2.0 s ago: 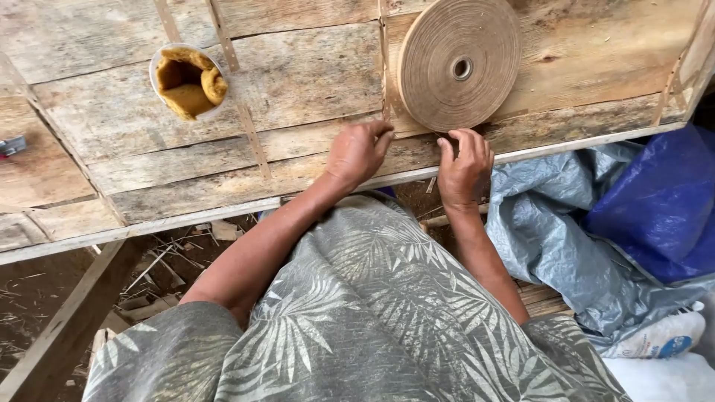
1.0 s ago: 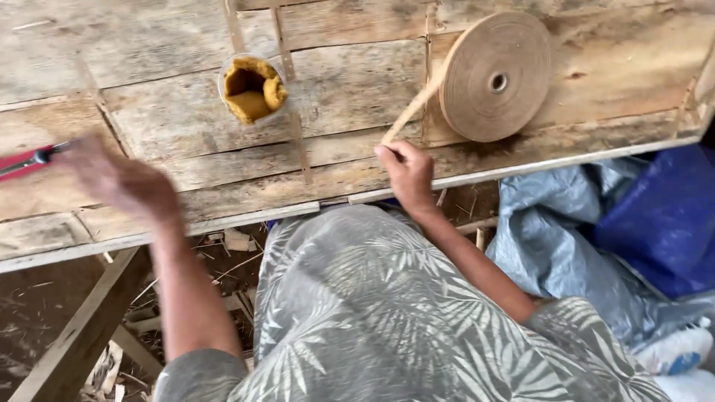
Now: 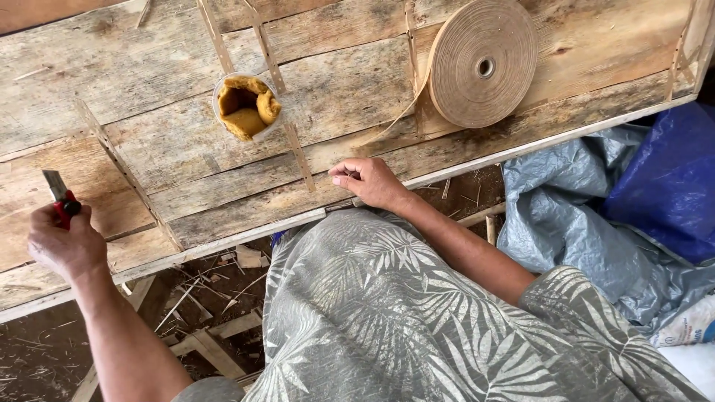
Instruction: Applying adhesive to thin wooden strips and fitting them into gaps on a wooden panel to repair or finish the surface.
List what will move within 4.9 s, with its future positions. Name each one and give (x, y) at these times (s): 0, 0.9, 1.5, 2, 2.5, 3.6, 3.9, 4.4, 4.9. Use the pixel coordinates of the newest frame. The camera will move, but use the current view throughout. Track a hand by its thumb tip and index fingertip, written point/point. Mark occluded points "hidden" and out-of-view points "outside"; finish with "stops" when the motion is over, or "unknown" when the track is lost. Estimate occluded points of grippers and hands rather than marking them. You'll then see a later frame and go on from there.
red utility knife: (65, 205) (441, 149) (427, 133) (414, 125) (415, 128) (411, 135) (433, 146) (459, 104) (448, 102)
left hand: (85, 206)/(65, 204) (424, 137)/(405, 126) (394, 101)/(388, 103) (394, 101)/(386, 104) (382, 111)/(376, 110) (381, 110)/(378, 111) (382, 111)/(378, 109) (383, 115)/(378, 114) (380, 119)/(376, 118)
right hand: (333, 181)/(330, 175) (423, 165)/(441, 139) (433, 146)/(439, 122) (421, 140)/(429, 113) (418, 146)/(429, 119) (415, 152)/(422, 128) (441, 155)/(440, 135) (437, 121)/(466, 94) (433, 115)/(460, 93)

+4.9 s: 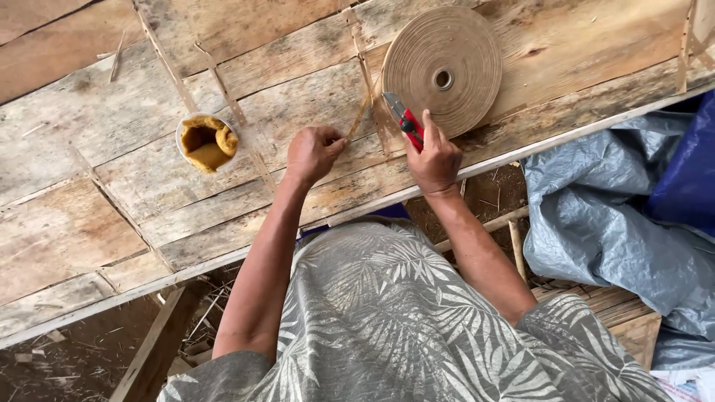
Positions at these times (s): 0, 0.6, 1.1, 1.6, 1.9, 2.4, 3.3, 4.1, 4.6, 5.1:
roll of brown paper tape: (442, 77) (441, 76) (451, 72) (495, 46) stops
red utility knife: (408, 124) (505, 66) (547, 60) (568, 20) (411, 66) (395, 58) (491, 67) stops
short perforated tape strip: hidden hidden hidden hidden hidden hidden (260, 186) (209, 162) hidden hidden
left hand: (348, 143)/(347, 142) (390, 135)/(389, 133) (410, 131)/(409, 126) (377, 115)/(377, 126) (388, 106)/(375, 128) (372, 125)/(365, 130) (225, 192)/(228, 176) (191, 210)/(171, 181) (205, 151)/(179, 114) (214, 147)/(198, 116)
right hand: (402, 135)/(423, 112) (475, 83)/(494, 83) (503, 60)/(530, 65) (533, 41)/(565, 38) (398, 83)/(418, 77) (391, 80)/(406, 74) (278, 174)/(278, 172) (223, 148)/(224, 146) (221, 144)/(215, 137) (212, 137)/(210, 137)

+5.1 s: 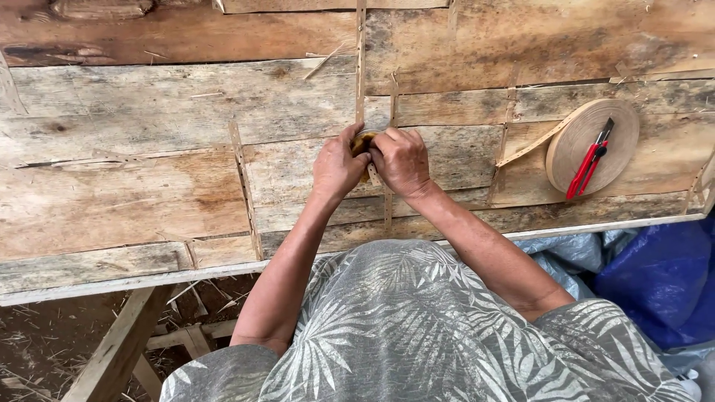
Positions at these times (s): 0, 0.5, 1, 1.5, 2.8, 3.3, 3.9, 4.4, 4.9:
short perforated tape strip: hidden hidden hidden (497, 112) (505, 203) (506, 196) (501, 194) (498, 191) (511, 185)
left hand: (369, 158)/(361, 127) (366, 146)/(363, 133) (369, 146)/(359, 132) (376, 134)/(358, 121) (510, 140)/(518, 140) (511, 126)/(516, 110) (505, 162)/(501, 162) stops
right hand: (372, 149)/(375, 150) (376, 141)/(382, 140) (387, 124)/(390, 123) (530, 122)/(539, 127) (522, 213)/(525, 214) (523, 209)/(525, 210) (511, 208)/(513, 210) (513, 202)/(513, 204) (525, 198)/(525, 202)

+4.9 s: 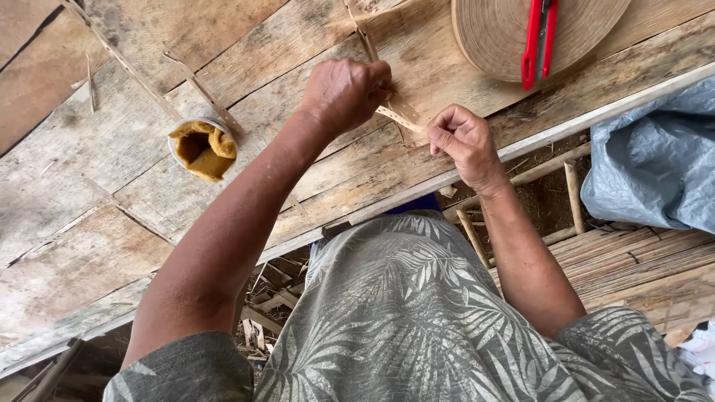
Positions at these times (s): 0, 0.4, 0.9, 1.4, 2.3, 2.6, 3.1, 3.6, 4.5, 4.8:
short perforated tape strip: (401, 121) (389, 131) (393, 115) (392, 114) (394, 112) (395, 112) (400, 114) (393, 112) stops
left hand: (389, 84)/(387, 89) (390, 86)/(388, 85) (384, 77)/(388, 85) (392, 80)/(391, 85) (389, 92)/(393, 90) (385, 99)/(392, 92) (394, 96)/(389, 93) (379, 78)/(394, 86) (370, 85)/(387, 67) (370, 91)/(377, 64)
right hand: (429, 131)/(432, 136) (418, 144)/(424, 143) (401, 124)/(404, 127) (407, 123)/(411, 129) (409, 121)/(411, 127) (412, 122)/(412, 130) (410, 122)/(412, 133) (411, 122)/(412, 130) (405, 128)/(408, 136) (397, 142)/(399, 146)

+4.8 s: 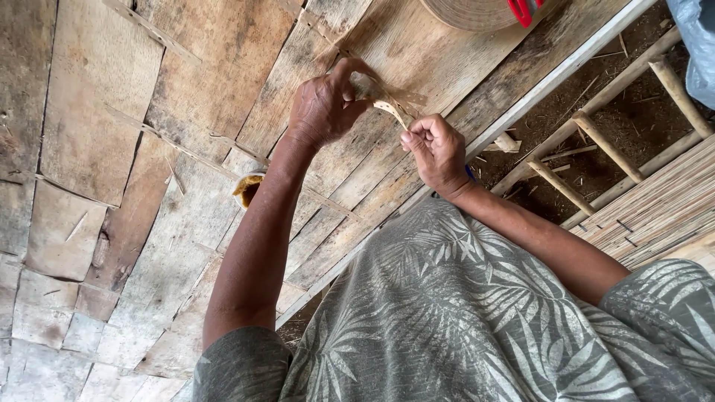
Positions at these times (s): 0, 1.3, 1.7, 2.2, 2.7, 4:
left hand: (369, 96)/(364, 71) (366, 91)/(360, 84) (364, 94)/(351, 82) (386, 101)/(353, 83) (393, 100)/(350, 80) (373, 96)/(354, 97)
right hand: (405, 132)/(411, 134) (412, 125)/(417, 128) (410, 124)/(420, 127) (415, 106)/(424, 113) (417, 106)/(426, 112) (424, 104)/(439, 110)

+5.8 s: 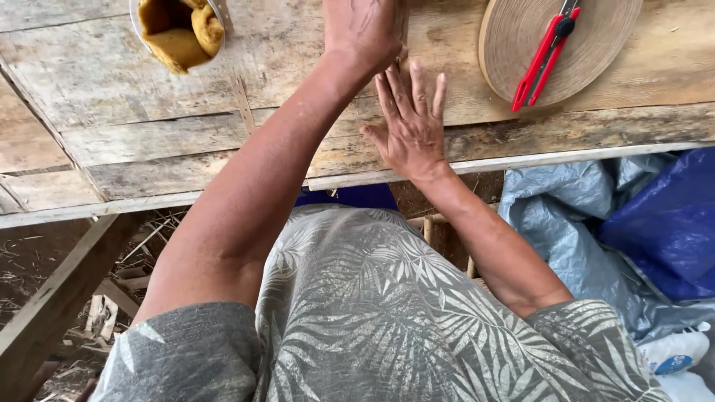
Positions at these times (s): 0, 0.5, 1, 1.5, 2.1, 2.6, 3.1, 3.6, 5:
left hand: (392, 34)/(388, 3) (399, 51)/outside (408, 74)/outside (410, 60)/outside (390, 54)/outside (394, 126)/(401, 90) (400, 106)/(391, 59) (387, 132)/(375, 98) (232, 146)/(182, 128)
right hand: (361, 129)/(379, 72) (371, 152)/(390, 105) (375, 152)/(394, 106) (374, 154)/(394, 106) (378, 155)/(398, 108) (404, 146)/(429, 110) (419, 141)/(440, 108) (433, 153)/(448, 125) (422, 176)/(426, 161)

